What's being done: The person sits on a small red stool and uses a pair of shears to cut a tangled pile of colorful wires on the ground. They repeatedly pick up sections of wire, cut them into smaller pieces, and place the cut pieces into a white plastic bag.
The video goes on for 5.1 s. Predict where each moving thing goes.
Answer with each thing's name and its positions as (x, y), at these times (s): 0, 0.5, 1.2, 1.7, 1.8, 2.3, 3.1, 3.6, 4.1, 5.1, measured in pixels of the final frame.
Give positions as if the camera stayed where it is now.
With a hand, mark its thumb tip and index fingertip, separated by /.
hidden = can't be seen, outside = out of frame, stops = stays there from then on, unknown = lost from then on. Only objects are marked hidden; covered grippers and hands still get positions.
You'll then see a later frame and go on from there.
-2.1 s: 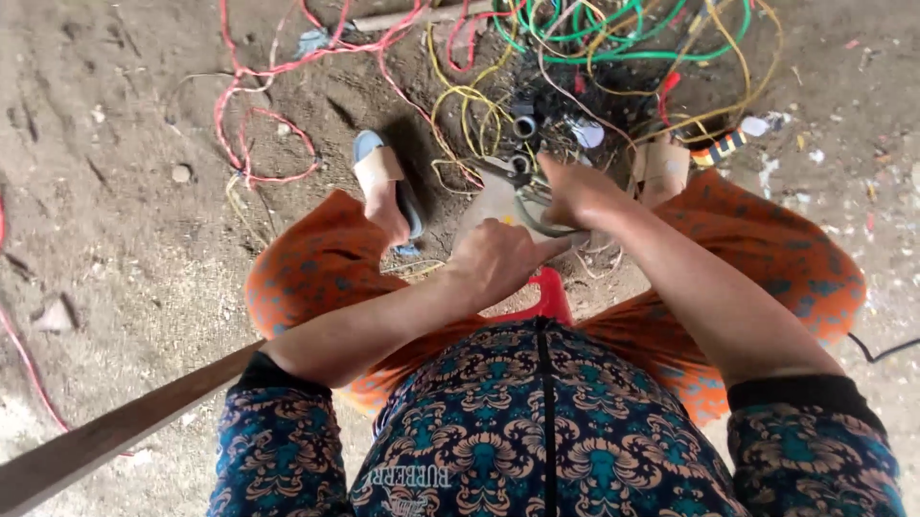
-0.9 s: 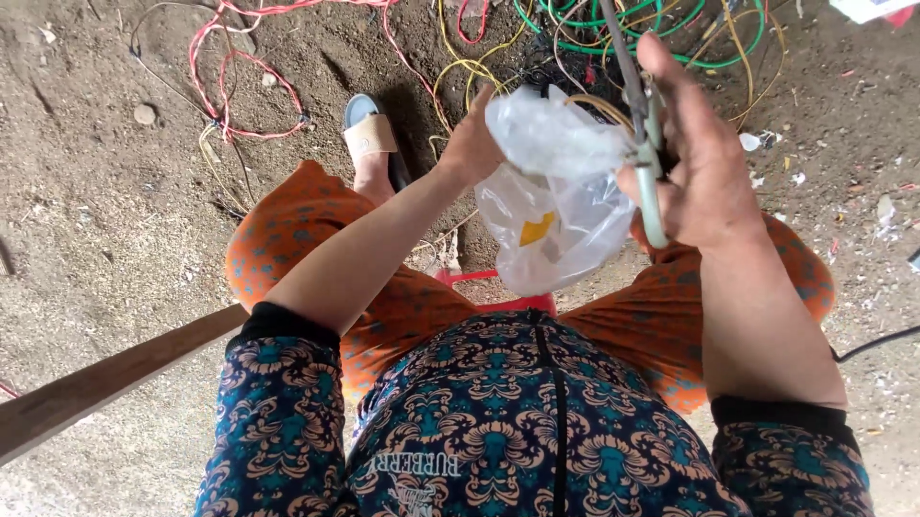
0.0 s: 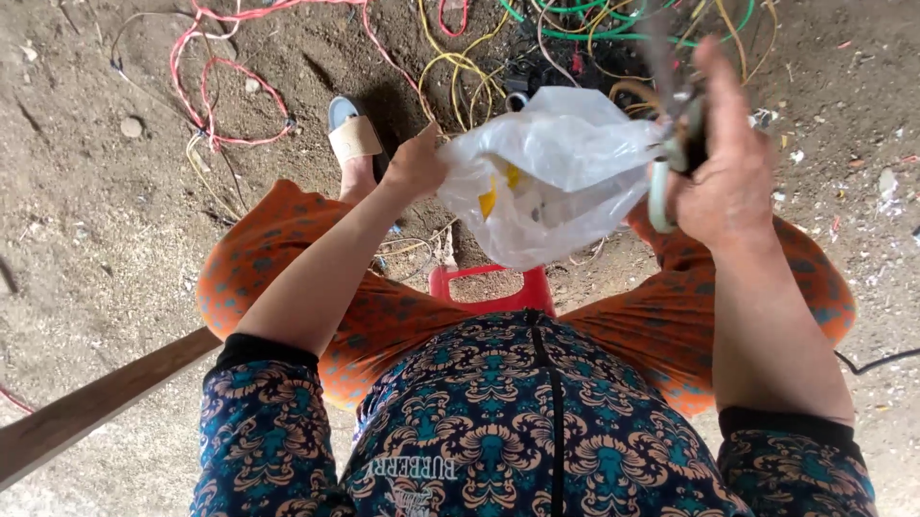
metal shears with grey-green handles: (671, 129) (565, 181) (704, 52) (630, 66) (644, 64) (739, 46) (641, 67) (564, 101) (519, 75) (487, 86)
white plastic bag: (546, 175) (520, 253) outside stops
brownish-yellow length of wire: (635, 95) (631, 79) (625, 56) (569, 58) (563, 49) (575, 67) hidden hidden outside hidden
left hand: (433, 166)/(439, 135) (437, 264)/(447, 261) outside (554, 130)/(578, 67) (548, 117)/(574, 70) (487, 48)/(528, 19) (530, 21)/(552, 48) outside/(503, 14) outside (443, 27)/(430, 25)
right hand: (646, 151)/(700, 59) (591, 213)/(571, 156) (656, 52)/(680, 21) (575, 109)/(586, 63) (593, 103)/(594, 36) (683, 53)/outside (583, 85)/(629, 33) (581, 113)/(535, 62) (533, 135)/(552, 38) (467, 137)/(497, 68)

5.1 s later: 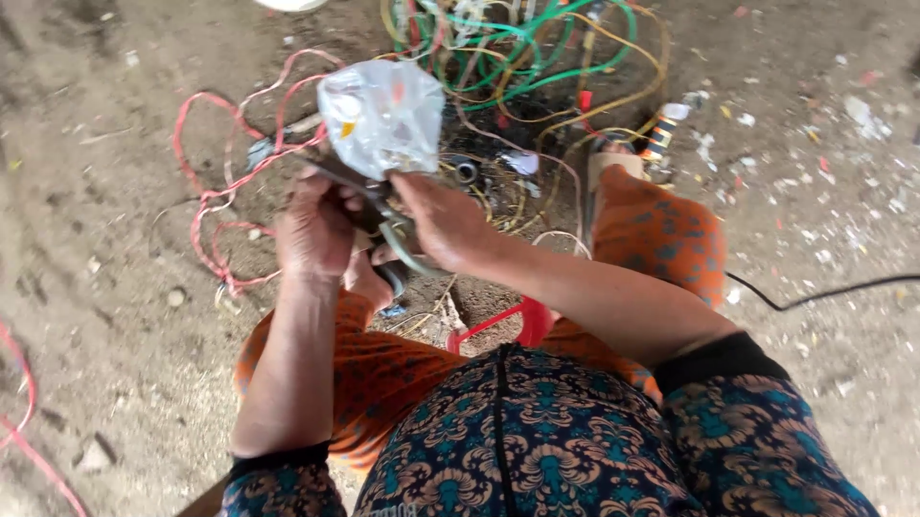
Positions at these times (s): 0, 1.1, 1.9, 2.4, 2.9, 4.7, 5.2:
metal shears with grey-green handles: (379, 203) (425, 189) (417, 201) (396, 174) (400, 165) (626, 72) (412, 187)
brownish-yellow length of wire: hidden (346, 142) (347, 122) (348, 110) hidden (358, 173) (300, 179)
left hand: (332, 176)/(322, 178) (346, 151)/(342, 158) (360, 153)/(371, 133) (332, 117)/(345, 107) (342, 114)/(341, 88) (222, 123)/(215, 74) (266, 161)/(290, 163)
right hand: (379, 244)/(383, 188) (421, 178)/(411, 166) (410, 194)/(401, 178) (388, 227)/(405, 147) (377, 208)/(396, 140) (661, 41)/outside (407, 274)/(405, 154)

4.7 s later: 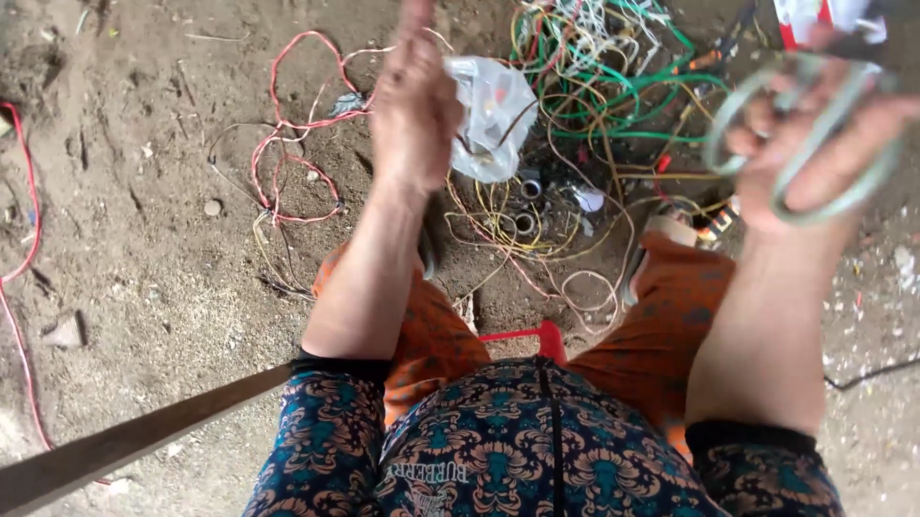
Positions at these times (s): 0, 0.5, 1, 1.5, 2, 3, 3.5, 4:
metal shears with grey-green handles: (812, 115) (554, 160) (520, 155) (542, 154) (534, 156) (553, 192) (549, 159) (540, 160)
brownish-yellow length of wire: (503, 132) (470, 114) (473, 84) (438, 117) (412, 145) (475, 161) (451, 167) (499, 100)
left hand: (418, 42)/outside (450, 87)/(468, 97) (469, 95)/(482, 106) (510, 112)/(507, 106) (503, 116)/(500, 114) (431, 163)/(443, 154) (420, 111)/(432, 113) (502, 119)/(495, 123)
right hand: (876, 93)/(789, 38) (512, 238)/(562, 127) (494, 229)/(526, 137) (507, 200)/(537, 144) (499, 204)/(522, 155) (592, 214)/(564, 173) (553, 162)/(547, 144) (501, 210)/(536, 147)

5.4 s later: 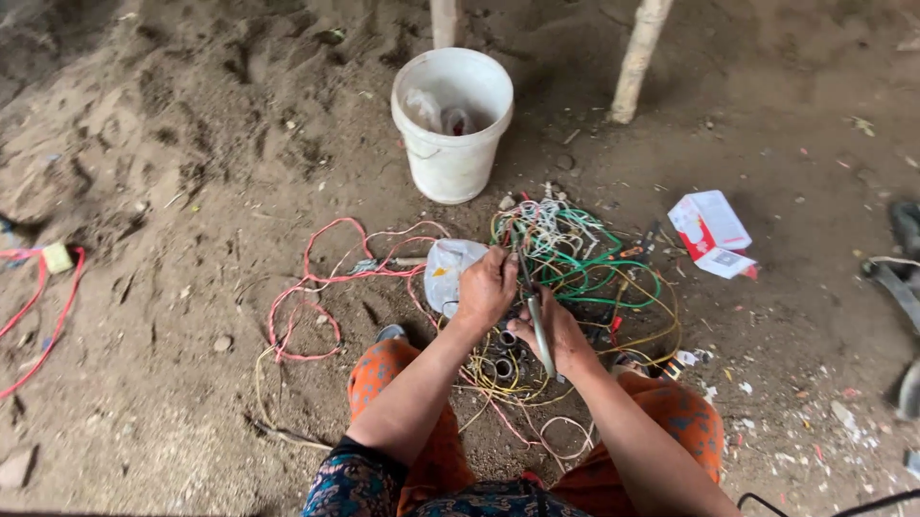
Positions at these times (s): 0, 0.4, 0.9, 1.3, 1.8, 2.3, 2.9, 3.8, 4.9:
metal shears with grey-green handles: (530, 297) (551, 304) (677, 305) (536, 300) (516, 303) (527, 303) (535, 306) (794, 285) (542, 302)
brownish-yellow length of wire: (509, 253) (519, 257) (464, 276) (478, 295) (474, 296) (476, 305) (481, 284) (400, 261) (501, 270)
left hand: (516, 261)/(509, 263) (521, 263)/(525, 264) (416, 200)/(423, 211) (467, 238)/(477, 249) (468, 248)/(470, 259) (471, 270)/(472, 271) (497, 280)/(496, 285) (386, 198)/(390, 205) (504, 245)/(508, 249)
right hand: (507, 322)/(532, 285) (525, 330)/(544, 291) (678, 274)/(658, 268) (501, 333)/(530, 275) (492, 358)/(519, 287) (504, 362)/(530, 279) (511, 356)/(539, 284) (779, 289)/(756, 275) (508, 336)/(541, 283)

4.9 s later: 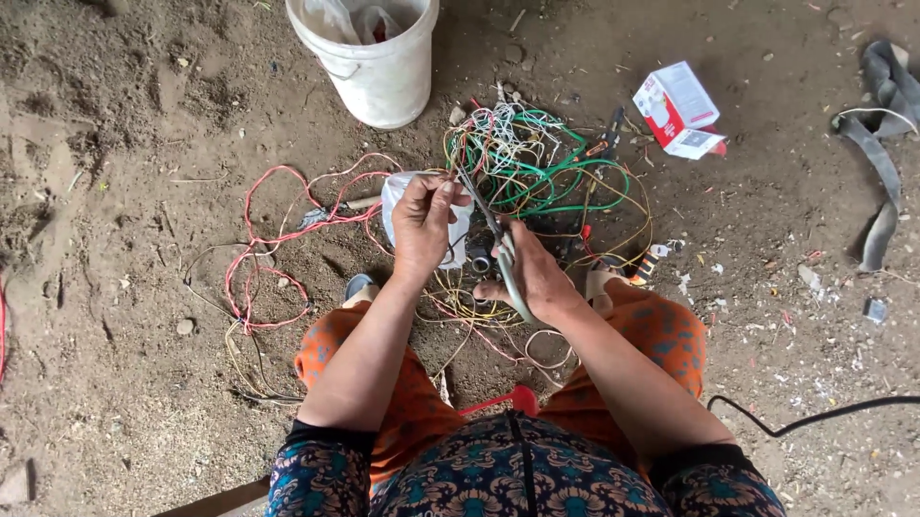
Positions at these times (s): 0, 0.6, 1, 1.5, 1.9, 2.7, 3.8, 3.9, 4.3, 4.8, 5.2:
metal shears with grey-green handles: (502, 241) (488, 243) (486, 253) (490, 235) (526, 217) (498, 233) (488, 242) (485, 242) (483, 244) (475, 253) (492, 241)
brownish-yellow length of wire: (448, 215) (438, 211) (440, 211) (457, 174) (496, 179) (431, 187) (442, 219) (441, 223) (442, 230) (438, 211) (462, 193)
left hand: (447, 185)/(452, 189) (448, 194)/(455, 217) (440, 206)/(449, 221) (459, 179)/(470, 197) (491, 197)/(500, 211) (430, 195)/(440, 173) (428, 205)/(453, 218) (433, 210)/(458, 237) (434, 222)/(456, 224) (445, 228)/(443, 223) (467, 210)/(462, 209)
right hand: (469, 288)/(498, 218) (462, 300)/(490, 216) (460, 300)/(476, 229) (487, 246)/(476, 240) (553, 184)/(504, 197) (471, 282)/(505, 201) (461, 280)/(476, 219) (473, 266)/(478, 223) (487, 291)/(472, 239) (483, 284)/(458, 241) (504, 236)/(475, 234)

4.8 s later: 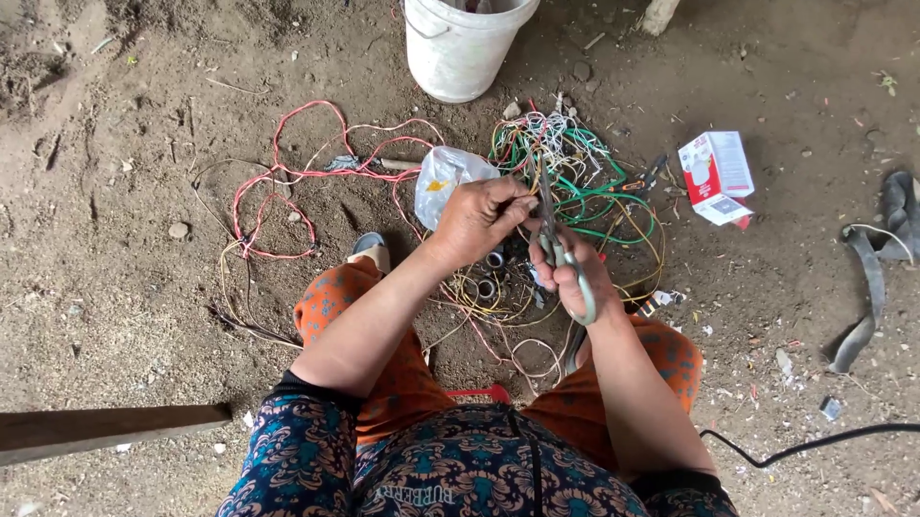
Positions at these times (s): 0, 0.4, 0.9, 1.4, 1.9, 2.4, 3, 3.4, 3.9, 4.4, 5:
metal shears with grey-green handles: (552, 241) (562, 236) (576, 241) (632, 220) (556, 231) (554, 225) (555, 236) (548, 247) (548, 263) (563, 260) (537, 270)
brownish-yellow length of wire: (533, 190) (548, 182) (570, 191) (538, 161) (534, 171) (543, 185) (540, 179) (532, 208) (520, 219) (521, 209) (510, 214)
left hand: (534, 209)/(534, 203) (548, 199)/(542, 197) (565, 209)/(560, 211) (522, 175)/(533, 173) (528, 181)/(532, 185) (543, 195)/(541, 194) (538, 184)/(538, 184) (528, 208)/(529, 217) (514, 216)/(528, 244) (509, 219)/(523, 225) (501, 225)/(509, 238)
right hand: (562, 272)/(529, 226) (583, 234)/(541, 225) (573, 249)/(558, 231) (622, 274)/(608, 197) (505, 271)/(578, 196) (502, 261)/(569, 192) (534, 263)/(538, 218) (536, 277)/(532, 239) (554, 336)/(531, 237) (533, 325)/(560, 212) (506, 345)/(530, 219)

